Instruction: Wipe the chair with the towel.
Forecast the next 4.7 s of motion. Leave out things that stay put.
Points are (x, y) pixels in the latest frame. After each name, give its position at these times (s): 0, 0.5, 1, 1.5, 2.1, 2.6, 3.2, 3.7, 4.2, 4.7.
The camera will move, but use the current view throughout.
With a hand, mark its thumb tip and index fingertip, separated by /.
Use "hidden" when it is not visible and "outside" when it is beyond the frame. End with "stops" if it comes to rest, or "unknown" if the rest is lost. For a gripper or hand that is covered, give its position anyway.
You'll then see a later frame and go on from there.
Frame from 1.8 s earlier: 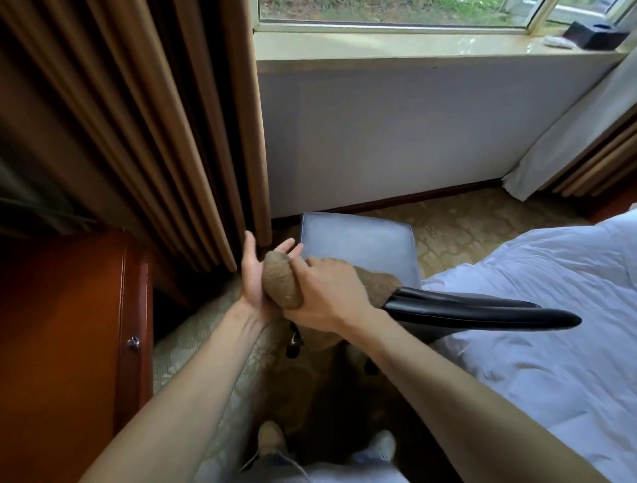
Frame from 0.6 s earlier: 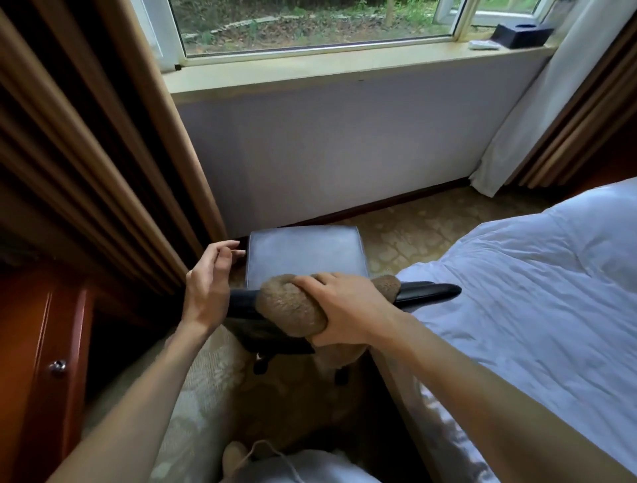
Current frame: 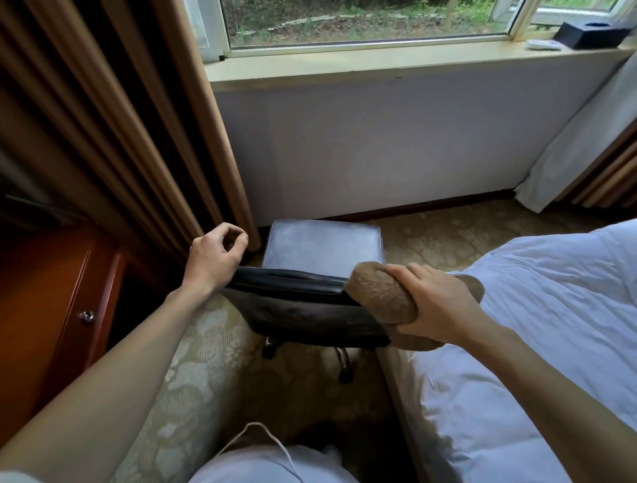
brown towel: (394, 299) (331, 295) (253, 279) (254, 286) (286, 312) (321, 319) (241, 296) (230, 286) (212, 285) (235, 288)
black leather swivel chair: (323, 294) (290, 294) (264, 311) (274, 335) (298, 326) (298, 335) (292, 325) (292, 324) (282, 328) (288, 324)
left hand: (244, 234)/(244, 238) (242, 236)/(244, 242) (220, 219)/(228, 221) (204, 227)/(218, 222) (203, 243)/(218, 236) (215, 257)/(221, 248) (184, 249)/(197, 242) (136, 247)/(188, 247) (136, 252)/(186, 251) (169, 250)/(192, 249)
right hand: (391, 324)/(382, 267) (321, 319)/(324, 267) (233, 291)/(246, 249) (234, 297)/(250, 260) (263, 324)/(281, 281) (308, 318)/(305, 298) (217, 304)/(200, 282) (229, 307)/(211, 287) (211, 306)/(186, 278) (227, 312)/(213, 285)

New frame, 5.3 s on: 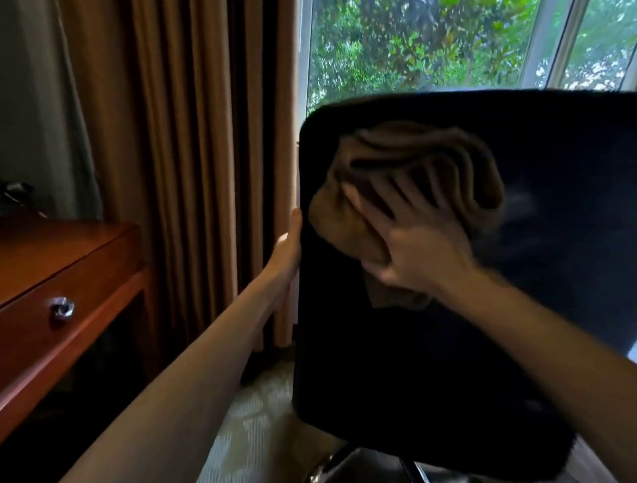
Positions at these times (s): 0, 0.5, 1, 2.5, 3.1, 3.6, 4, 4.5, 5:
brown towel: (403, 194) (380, 272) (362, 334) (355, 350) (311, 259) (323, 369) (399, 179) (389, 351) (449, 150)
black leather swivel chair: (453, 309) (436, 284) (438, 277) (437, 276) (436, 266) (433, 272) (455, 297) (457, 278) (452, 300)
left hand: (302, 208)/(328, 220) (306, 237)/(319, 243) (307, 288)/(311, 294) (298, 285)/(311, 293) (255, 284)/(278, 288) (269, 277)/(273, 277) (307, 250)/(320, 253) (305, 247)/(306, 245) (329, 228)/(312, 207)

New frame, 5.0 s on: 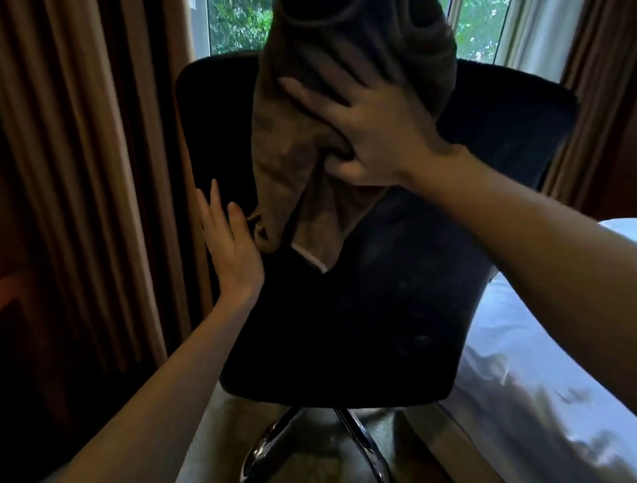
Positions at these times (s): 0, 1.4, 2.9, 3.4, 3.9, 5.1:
brown towel: (333, 115) (301, 294) (349, 203) (329, 310) (332, 379) (360, 342)
black leather swivel chair: (353, 259) (354, 225) (339, 244) (335, 231) (336, 227) (332, 237)
left hand: (229, 200)/(211, 180) (235, 270)/(202, 247) (253, 227)/(233, 202) (261, 241)/(243, 216) (262, 249)/(235, 217) (301, 271)/(280, 227)
right hand: (330, 159)/(294, 83) (301, 317)/(277, 273) (352, 230)/(333, 180) (326, 330)/(319, 294) (354, 418)/(336, 386) (371, 382)/(350, 328)

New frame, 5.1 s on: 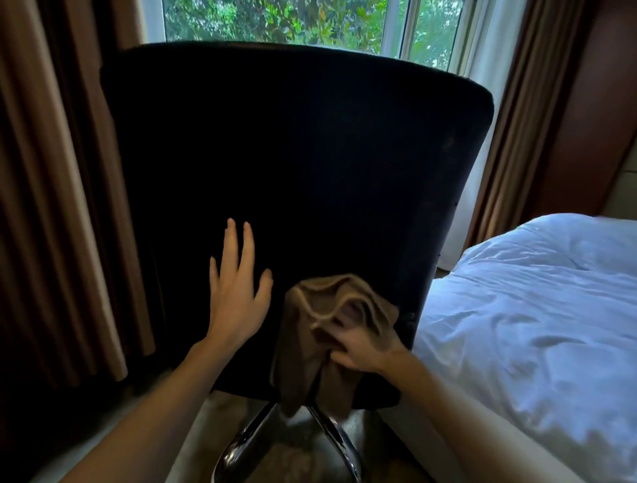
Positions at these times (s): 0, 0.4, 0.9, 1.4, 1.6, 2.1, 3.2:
brown towel: (328, 337) (378, 152) (329, 368) (337, 325) (377, 199) (358, 393) (323, 371)
black leather swivel chair: (299, 234) (285, 230) (307, 231) (291, 237) (284, 235) (298, 238) (300, 226)
left hand: (268, 268)/(245, 225) (273, 264)/(245, 224) (261, 263)/(240, 222) (265, 266)/(232, 231) (271, 257)/(236, 232) (265, 260)/(233, 233) (254, 263)/(226, 233)
right hand: (341, 375)/(319, 323) (368, 190)/(353, 124) (323, 384)/(318, 350) (334, 336)/(316, 298) (370, 230)/(360, 172) (376, 424)/(363, 396) (324, 386)/(329, 370)

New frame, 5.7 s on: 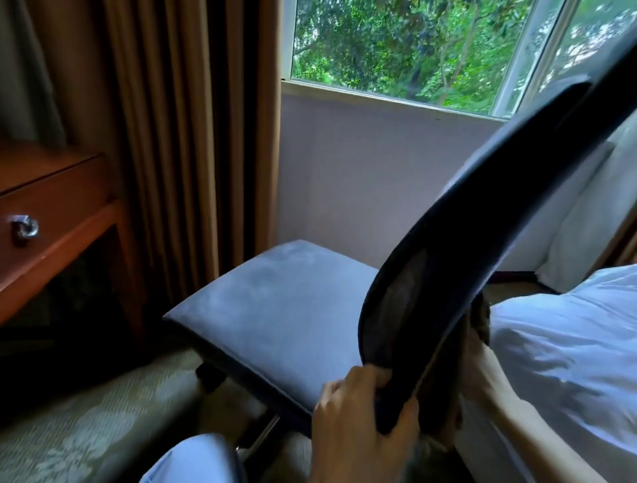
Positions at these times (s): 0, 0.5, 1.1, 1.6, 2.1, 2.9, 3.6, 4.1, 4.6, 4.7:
brown towel: hidden hidden (471, 241) (427, 310) (450, 249) (469, 220) (417, 321) (417, 345) (384, 336) (385, 338)
black leather swivel chair: (413, 289) (412, 286) (403, 289) (395, 264) (369, 266) (369, 269) (379, 268) (379, 270) stops
left hand: (413, 413)/(395, 384) (398, 319)/(390, 313) (368, 281)/(362, 309) (343, 303)/(352, 310) (340, 373)/(332, 366) (343, 373)/(336, 365) (338, 382)/(336, 355) (342, 385)/(335, 358) (336, 386)/(332, 357) (335, 386)/(331, 357)

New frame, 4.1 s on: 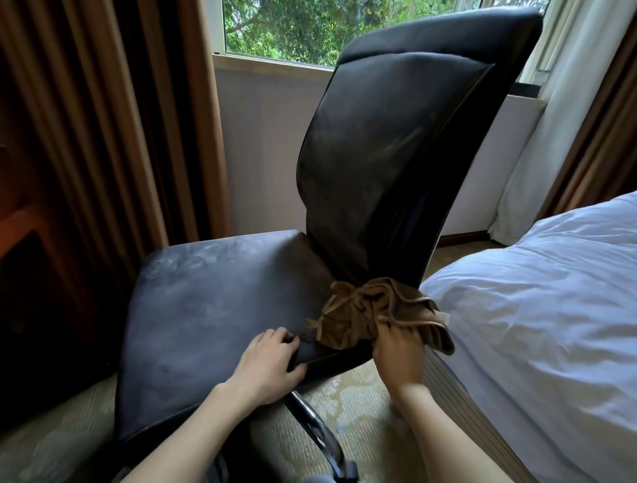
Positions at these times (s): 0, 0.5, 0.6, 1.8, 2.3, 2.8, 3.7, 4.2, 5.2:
brown towel: (378, 312) (345, 308) (347, 310) (336, 320) (272, 332) (333, 332) (262, 381) (360, 354) (318, 367)
black leather swivel chair: (333, 244) (331, 247) (331, 247) (311, 255) (316, 259) (317, 261) (321, 270) (318, 267) (307, 262)
left hand: (307, 362)/(299, 337) (302, 364)/(297, 336) (301, 364)/(296, 336) (143, 348)/(125, 346) (123, 362)/(118, 369) (133, 373)/(137, 385) (127, 366)/(139, 382) (132, 367)/(148, 380) (133, 378)/(150, 392)
right hand: (389, 339)/(382, 322) (363, 317)/(360, 290) (361, 319)/(362, 296) (343, 321)/(341, 315) (306, 315)/(298, 302) (336, 337)/(349, 303) (266, 407)/(250, 402) (372, 396)/(346, 345) (336, 379)/(303, 365)

